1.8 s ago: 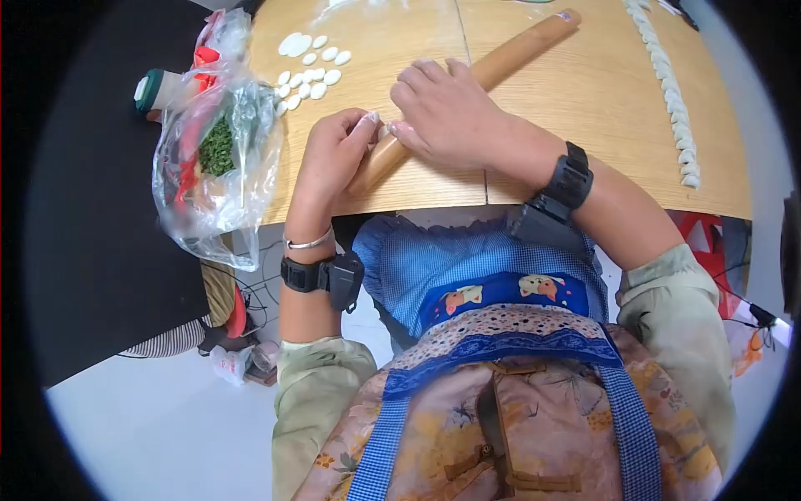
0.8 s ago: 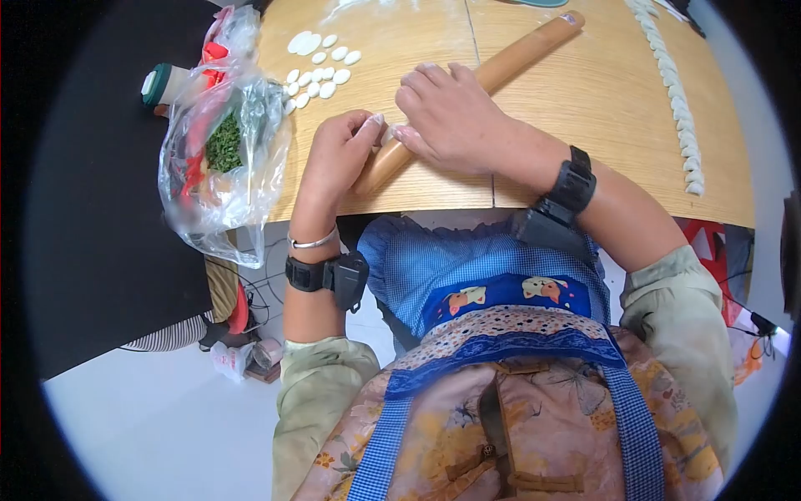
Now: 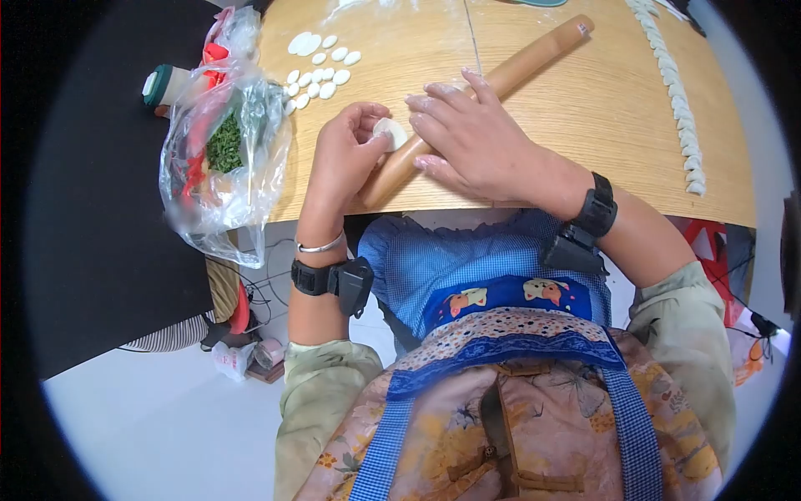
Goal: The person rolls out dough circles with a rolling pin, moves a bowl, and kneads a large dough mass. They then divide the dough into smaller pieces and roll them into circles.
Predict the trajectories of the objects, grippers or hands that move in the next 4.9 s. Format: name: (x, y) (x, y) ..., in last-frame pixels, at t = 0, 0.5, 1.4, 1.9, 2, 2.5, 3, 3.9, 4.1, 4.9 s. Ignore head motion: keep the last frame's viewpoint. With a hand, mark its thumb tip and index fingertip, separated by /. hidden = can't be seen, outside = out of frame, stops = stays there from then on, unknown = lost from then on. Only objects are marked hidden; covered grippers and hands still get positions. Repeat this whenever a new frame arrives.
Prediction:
wooden rolling pin: (476, 103) (450, 83) (451, 82) (474, 104) (472, 103) (452, 85) (472, 104) (458, 96) (475, 107) (455, 99)
small round dough wrapper: (390, 134) hidden hidden (388, 141) (386, 141) (381, 138) (377, 134) (377, 147) stops
left hand: (387, 123)/(387, 116) (376, 118)/(382, 127) (372, 119)/(375, 137) (378, 135)/(380, 129) (374, 134)/(377, 129) (371, 118)/(378, 137) (367, 125)/(365, 122) (372, 140)/(373, 141) (373, 145)/(372, 143) (377, 139)/(375, 139)
right hand: (419, 161)/(417, 117) (375, 115)/(384, 86) (373, 118)/(381, 83) (428, 166)/(426, 119) (424, 164)/(422, 117) (373, 119)/(386, 92) (427, 170)/(423, 117) (399, 148)/(409, 109) (427, 174)/(430, 122) (380, 130)/(390, 102)

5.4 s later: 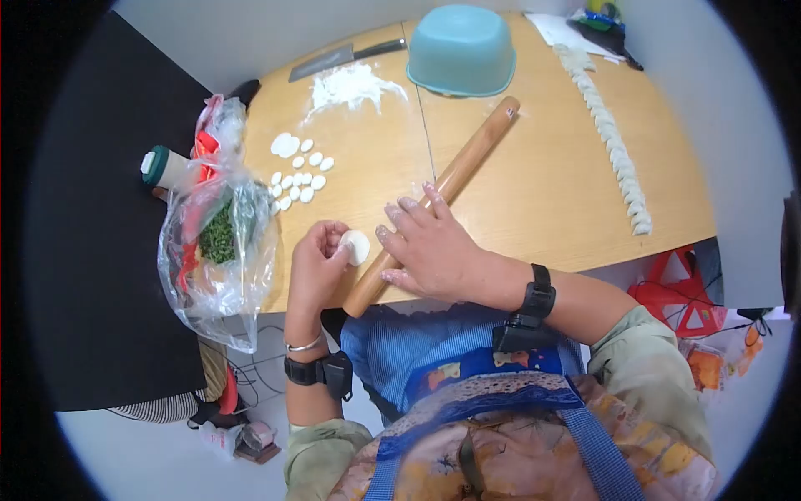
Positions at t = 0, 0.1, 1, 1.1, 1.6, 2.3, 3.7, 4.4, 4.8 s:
teal plastic bowl: (461, 50) (461, 50) (452, 42) (452, 39) outside outside outside outside outside
left hand: (348, 241)/(345, 230) (345, 240)/(343, 231) (320, 226)/(317, 215) (316, 219)/(311, 208) (384, 96)/(377, 89) (489, 83)/(459, 46) (492, 66)/(478, 31) (503, 39)/(473, 7) (491, 52)/(474, 37)
right hand: (386, 272)/(383, 226) (380, 265)/(376, 222) (456, 90)/(457, 93) (458, 88)/(460, 90) outside outside outside outside outside

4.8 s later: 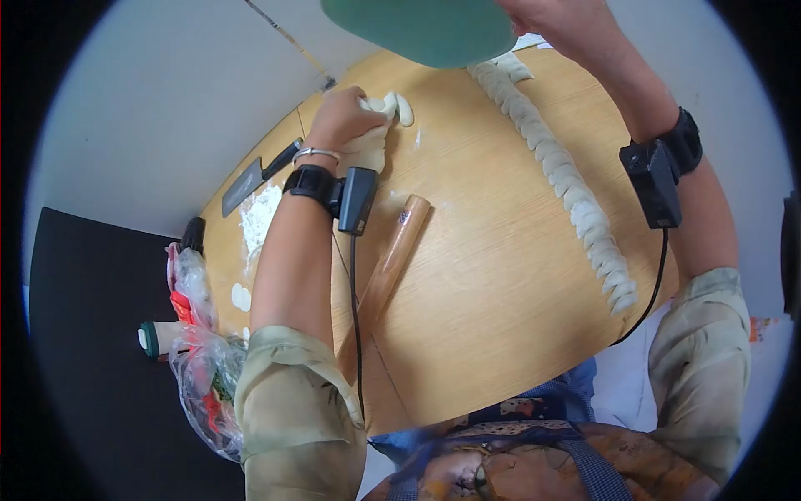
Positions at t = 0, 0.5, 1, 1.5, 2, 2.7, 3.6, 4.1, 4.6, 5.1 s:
teal plastic bowl: (419, 18) (474, 14) (395, 39) (427, 35) (465, 33) (521, 42) (506, 54) (513, 89) (510, 109) (559, 64)
large dough mass: (370, 132) (285, 177) (315, 261) (331, 263) (331, 263) (331, 263) (331, 263) (331, 263) (328, 257) (299, 157)
left hand: (388, 122)/(367, 105) (252, 151)/(256, 140) (296, 243)/(282, 215) (268, 206)/(256, 193) (267, 203)/(269, 198) (347, 113)/(354, 108) (374, 149)/(378, 127) (314, 236)/(300, 199) (332, 253)/(309, 208) (287, 132)/(275, 116)
right hand: outside outside outside (573, 25)/(554, 7) (605, 27)/outside (639, 58)/(622, 29) (627, 63)/(613, 40) (638, 94)/(619, 65) (648, 121)/(629, 101) (672, 82)/(657, 64)

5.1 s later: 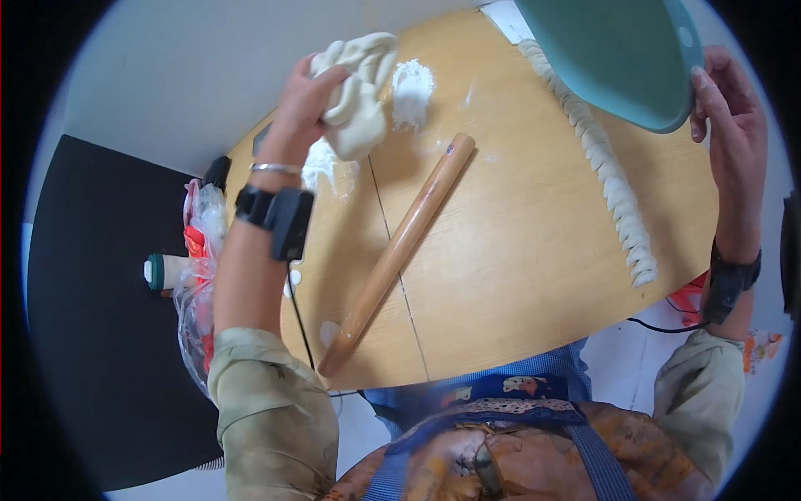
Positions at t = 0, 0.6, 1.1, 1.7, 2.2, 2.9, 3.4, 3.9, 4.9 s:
wooden rolling pin: (399, 249) (399, 249) (399, 249) (399, 249) (399, 249) (399, 249) (399, 249) (399, 249) (394, 273)
teal plastic bowl: (609, 45) (604, 43) (585, 26) (467, 8) (464, 11) (433, 19) (421, 1) (381, 57) (359, 148)
large dough mass: (353, 93) (408, 88) (416, 88) (413, 91) (408, 88) (399, 85) (400, 84) (400, 109) hidden
left hand: (349, 65)/(334, 53) (406, 53)/(388, 51) (429, 64)/(416, 52) (397, 50)/(398, 42) (428, 99)/(412, 56) (410, 101)/(365, 75) (398, 95)/(380, 82) (390, 116)/(393, 110) (261, 316)/(265, 303)
right hand: (700, 75)/(689, 61) (696, 80)/(688, 65) (663, 59)/(655, 48) (525, 3)/(531, 7) (502, 7)/(517, 11) (463, 13)/(479, 15) (449, 29)/(454, 20) (417, 99)/(416, 94) (407, 273)/(384, 263)

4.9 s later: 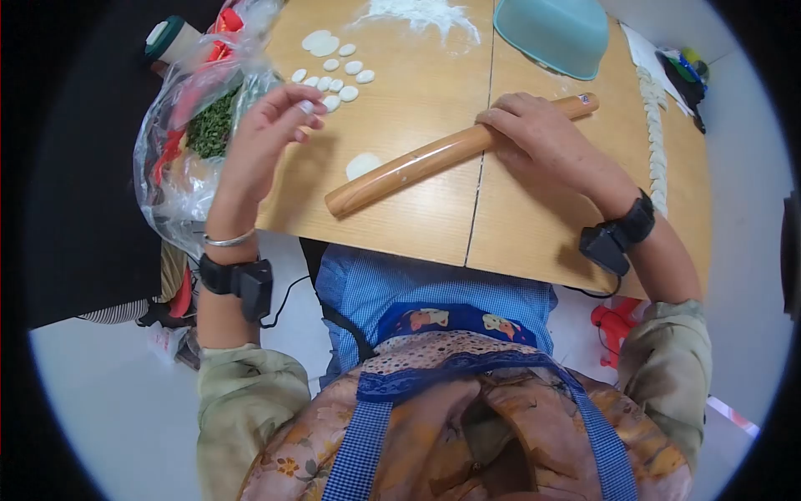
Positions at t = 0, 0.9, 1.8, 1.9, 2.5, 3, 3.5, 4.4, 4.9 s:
wooden rolling pin: (461, 147) (457, 182) (455, 185) (450, 179) (450, 182) (438, 168) (449, 182) (441, 176) (441, 174)
small round dough wrapper: (364, 167) (374, 173) (416, 196) (416, 195) (417, 197) (407, 183) (413, 188) (410, 189) (400, 187)
left hand: (307, 103)/(318, 94) (367, 166)/(368, 149) (401, 189)/(408, 178) (403, 181)/(408, 176) (408, 190)/(408, 180) (397, 165)/(393, 169) (402, 173)/(402, 168) (402, 176)/(399, 172) (396, 159)/(395, 167)
right hand: (501, 148)/(489, 125) (485, 204)/(475, 182) (449, 206)/(466, 172) (437, 186)/(455, 159) (440, 190)/(451, 153) (424, 163)/(436, 126) (438, 190)/(450, 146) (429, 173)/(446, 140) (432, 175)/(449, 142)

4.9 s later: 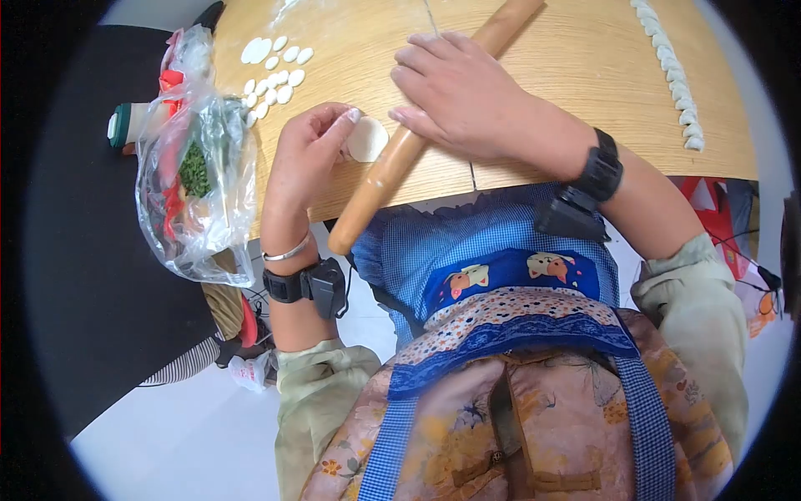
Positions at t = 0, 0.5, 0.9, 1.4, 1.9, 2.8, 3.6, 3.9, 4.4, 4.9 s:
wooden rolling pin: (429, 113) (411, 99) (446, 123) (402, 88) (441, 118) (452, 120) (427, 96) (455, 114) (422, 87) (446, 105)
small round dough wrapper: (367, 139) (366, 130) (370, 140) (370, 137) (370, 134) (363, 131) (380, 122) (392, 118) (376, 122) (391, 123)
left hand: (355, 115)/(362, 123) (362, 127)/(363, 128) (361, 123)/(366, 116) (357, 115)/(361, 121) (361, 122)/(366, 113) (352, 119)/(353, 120) (373, 122)/(372, 117) (374, 115)/(374, 112) (359, 105)/(370, 112) (369, 121)/(369, 115)
right hand: (394, 112)/(401, 73) (364, 94)/(377, 64) (436, 138)/(434, 90) (353, 90)/(367, 59) (429, 142)/(431, 92) (442, 143)/(443, 97) (371, 96)/(371, 59) (434, 130)/(426, 80) (372, 89)/(376, 59) (415, 116)/(418, 71)

